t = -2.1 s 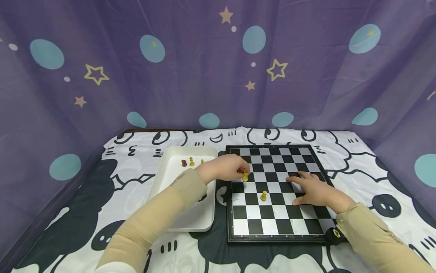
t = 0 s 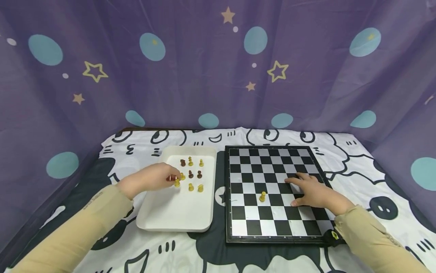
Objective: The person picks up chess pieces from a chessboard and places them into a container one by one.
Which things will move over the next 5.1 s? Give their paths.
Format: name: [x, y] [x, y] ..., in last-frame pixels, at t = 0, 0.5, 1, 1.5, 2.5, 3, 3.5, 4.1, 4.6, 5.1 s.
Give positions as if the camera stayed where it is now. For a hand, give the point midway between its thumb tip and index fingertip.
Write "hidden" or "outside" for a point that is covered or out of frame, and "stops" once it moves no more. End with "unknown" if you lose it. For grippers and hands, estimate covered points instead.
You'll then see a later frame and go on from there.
left hand: [173, 181] [173, 186] [173, 188] [172, 189] [168, 183] [175, 182] [189, 181] [210, 180] [233, 182] [253, 184]

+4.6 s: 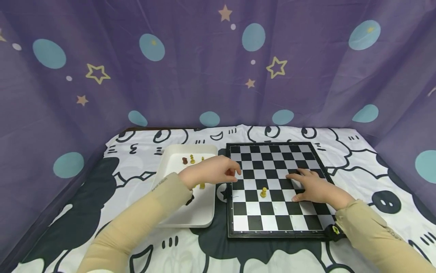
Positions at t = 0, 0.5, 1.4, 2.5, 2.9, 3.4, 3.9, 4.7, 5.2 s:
yellow chess pawn: [264, 193] [264, 193] [264, 193] [263, 193] [264, 193] [265, 192] [263, 192] [251, 191] [241, 189]
left hand: [234, 178] [254, 180] [260, 188] [262, 193] [261, 192] [263, 190] [261, 190] [249, 190] [240, 188]

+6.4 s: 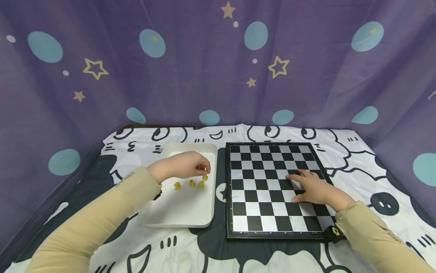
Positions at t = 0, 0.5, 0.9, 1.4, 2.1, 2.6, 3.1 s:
yellow chess pawn: [205, 177] [186, 169] [178, 163] [178, 160] stops
left hand: [201, 174] [183, 166] [175, 161] [174, 158] [171, 160] stops

